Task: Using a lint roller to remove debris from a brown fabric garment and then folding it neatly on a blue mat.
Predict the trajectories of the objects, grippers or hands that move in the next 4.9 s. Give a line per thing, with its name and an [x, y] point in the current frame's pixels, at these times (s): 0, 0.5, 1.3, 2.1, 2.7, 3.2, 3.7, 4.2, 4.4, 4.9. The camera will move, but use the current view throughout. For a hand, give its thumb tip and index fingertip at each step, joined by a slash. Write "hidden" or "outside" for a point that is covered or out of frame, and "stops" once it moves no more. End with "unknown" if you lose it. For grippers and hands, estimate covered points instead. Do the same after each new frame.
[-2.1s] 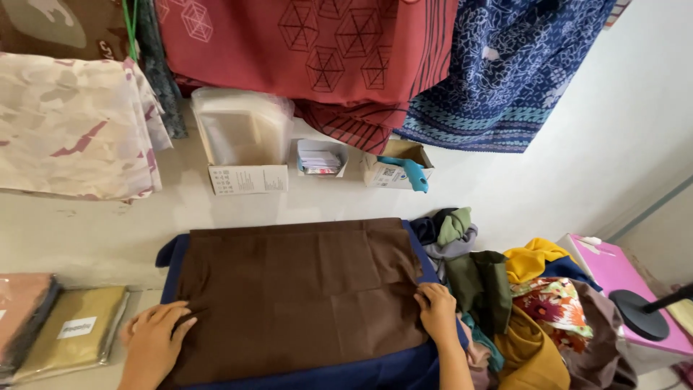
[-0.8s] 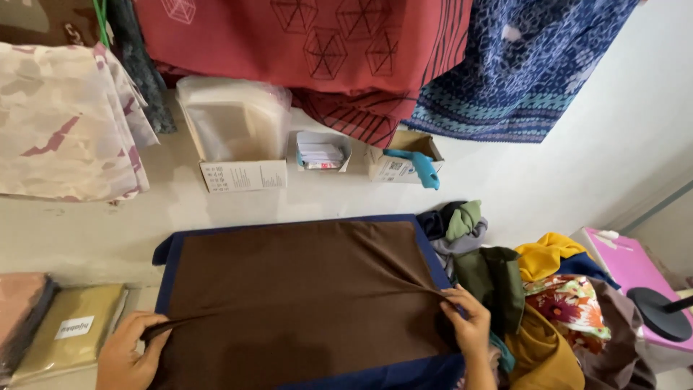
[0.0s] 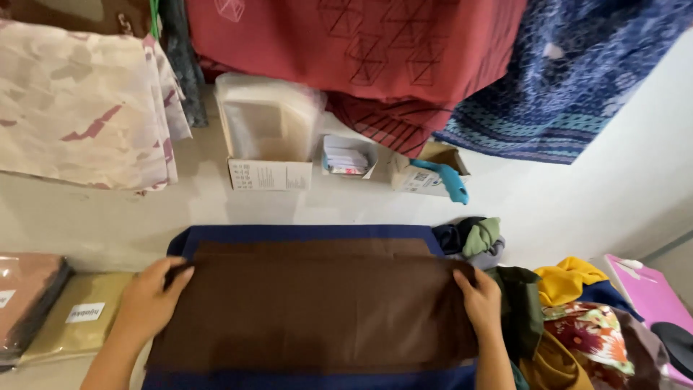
brown fabric garment: [316, 308] [324, 299] [319, 306] outside outside [322, 299] [321, 308] [331, 341] [338, 349] [339, 358]
left hand: [187, 280]/[183, 268] [206, 268]/[203, 259] [193, 285]/[185, 272] outside [131, 296]/[127, 293] [212, 230]/[206, 231] [210, 239]/[192, 235] [193, 377]/outside [205, 385]/outside [189, 379]/outside
right hand: [457, 278]/[460, 272] [457, 293]/[464, 286] [450, 298]/[450, 289] outside [545, 281]/[547, 284] [435, 239]/[439, 245] [437, 245]/[446, 245] [474, 349]/[490, 360] [479, 355]/[495, 356] [481, 346]/[488, 338]

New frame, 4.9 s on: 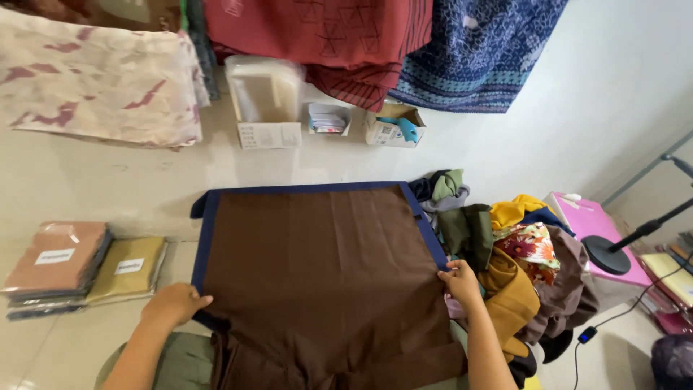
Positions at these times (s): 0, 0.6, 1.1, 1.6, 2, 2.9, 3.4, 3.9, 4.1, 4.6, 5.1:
brown fabric garment: [325, 284] [325, 293] [313, 264] [317, 248] [322, 252] [315, 248] [298, 272] [301, 274] [301, 277] [313, 270] [309, 254]
blue lint roller: [403, 126] [403, 126] [403, 126] [408, 115] [293, 279] [364, 252] [400, 238] [418, 248] [420, 249] [437, 240] [298, 234]
left hand: [207, 299]/[194, 310] [204, 305]/[190, 311] [198, 317]/[185, 317] [209, 308]/[201, 312] [210, 293]/[205, 300] [193, 302]/[188, 308] [184, 298]/[181, 296] [179, 305]/[172, 314] [188, 315]/[177, 311] [198, 303]/[183, 289] [238, 252]/[225, 232]
right hand: [442, 273]/[448, 267] [442, 277]/[448, 270] [432, 185]/[440, 185] [398, 141]/[414, 120] [313, 298]/[309, 276] unknown

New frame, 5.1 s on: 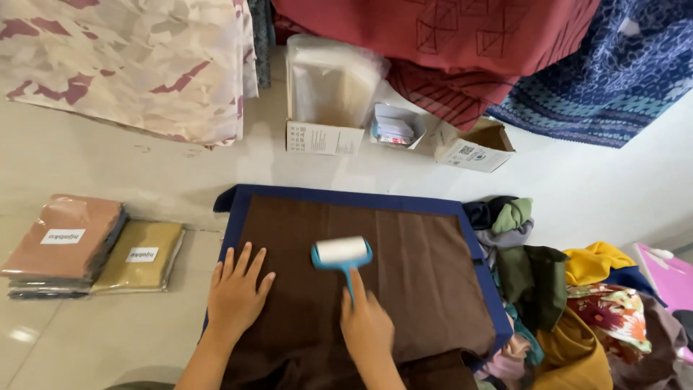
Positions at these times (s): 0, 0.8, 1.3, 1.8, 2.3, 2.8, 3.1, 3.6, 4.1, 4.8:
blue lint roller: [345, 263] [412, 336] [380, 210] [441, 351] [418, 214] [473, 358] [469, 271] [475, 277] [480, 294] [479, 220]
right hand: [348, 294]/[354, 268] [413, 356]/[419, 329] [382, 234]/[389, 214] [451, 379]/[456, 355] [420, 239]/[427, 220] outside/[489, 367] [476, 300]/[483, 277] [481, 307]/[489, 284] [487, 327]/[496, 301] [503, 249]/[504, 224]

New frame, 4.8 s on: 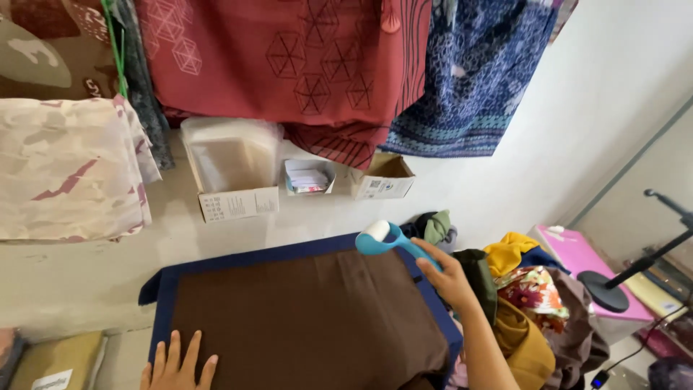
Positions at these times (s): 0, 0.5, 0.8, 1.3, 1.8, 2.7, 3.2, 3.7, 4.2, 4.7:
brown fabric garment: [301, 325] [301, 325] [301, 325] [303, 362] [302, 360] [307, 355] [285, 312] [287, 305] [288, 320] [288, 346]
blue lint roller: [394, 241] [407, 185] [399, 175] stops
left hand: [215, 359]/[196, 335] [157, 374]/[162, 358] outside outside outside [116, 322]/[129, 326] [154, 266]/[152, 271] [172, 284]/[167, 285] [154, 292]/[133, 296] outside
right hand: [419, 260]/[415, 239] [433, 203]/[428, 182] [450, 242]/[445, 219] [444, 350]/[443, 346] [433, 368]/[432, 363] [445, 245]/[443, 242] [397, 225]/[398, 226] [381, 242]/[384, 243] [404, 262]/[408, 255] [428, 352]/[437, 349]

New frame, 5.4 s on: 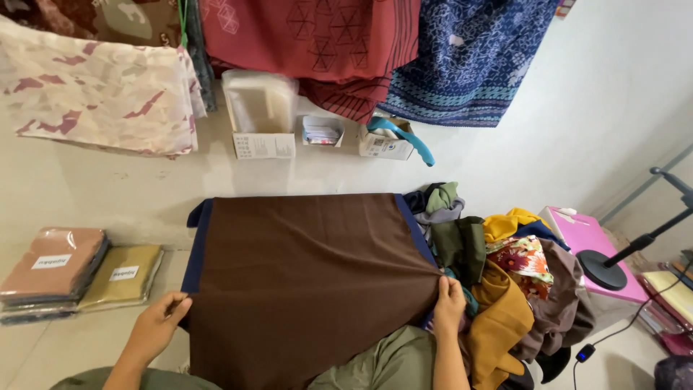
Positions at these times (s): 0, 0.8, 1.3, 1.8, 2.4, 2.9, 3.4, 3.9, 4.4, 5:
brown fabric garment: [309, 280] [305, 270] [296, 267] [301, 255] stops
blue lint roller: [403, 135] [403, 135] [403, 135] [403, 135] [396, 137] [280, 269] [235, 206] [326, 315] [283, 201] [354, 286]
left hand: [184, 305]/[188, 305] [191, 324]/[186, 347] [182, 313]/[168, 337] [222, 276]/[212, 254] [202, 261]/[201, 248] [203, 255]/[205, 246] [219, 266]/[218, 257] [225, 268]/[218, 250] [245, 273]/[238, 252] [247, 275]/[238, 254]
right hand: [443, 280]/[439, 277] [432, 288]/[430, 289] [417, 276]/[427, 272] [364, 254]/[373, 237] [410, 148]/[419, 144] [302, 297]/[298, 276] [243, 223]/[244, 208] [344, 342]/[344, 328] [286, 220]/[289, 205] [365, 321]/[364, 296]

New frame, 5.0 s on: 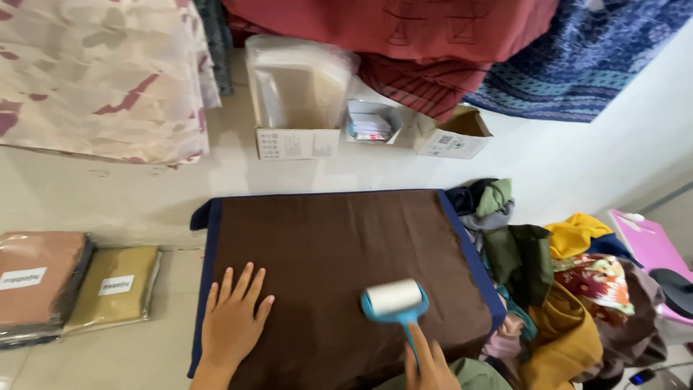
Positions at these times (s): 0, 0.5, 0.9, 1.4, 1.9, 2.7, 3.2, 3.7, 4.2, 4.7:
brown fabric garment: [341, 287] [341, 287] [341, 287] [341, 287] [341, 287] [341, 287] [341, 287] [341, 287] [343, 307] [349, 321]
blue lint roller: [401, 311] [358, 204] [424, 336] [399, 204] [459, 319] [432, 198] [509, 143] [476, 137] stops
left hand: [271, 299]/[258, 271] [268, 304]/[255, 274] [269, 305]/[256, 274] [266, 307]/[253, 276] [269, 309]/[257, 277] [264, 309]/[253, 282] [227, 283]/[230, 270] [205, 338]/[198, 350] [214, 380]/[189, 374] [187, 384]/[190, 383]
right hand: [412, 351]/[414, 324] [365, 226]/[368, 205] [440, 378]/[441, 350] [406, 226]/[410, 207] [475, 360]/[476, 333] [444, 216]/[447, 199] [553, 185]/[548, 158] [539, 229]/[519, 213] [482, 324]/[487, 317] [498, 327]/[496, 328]

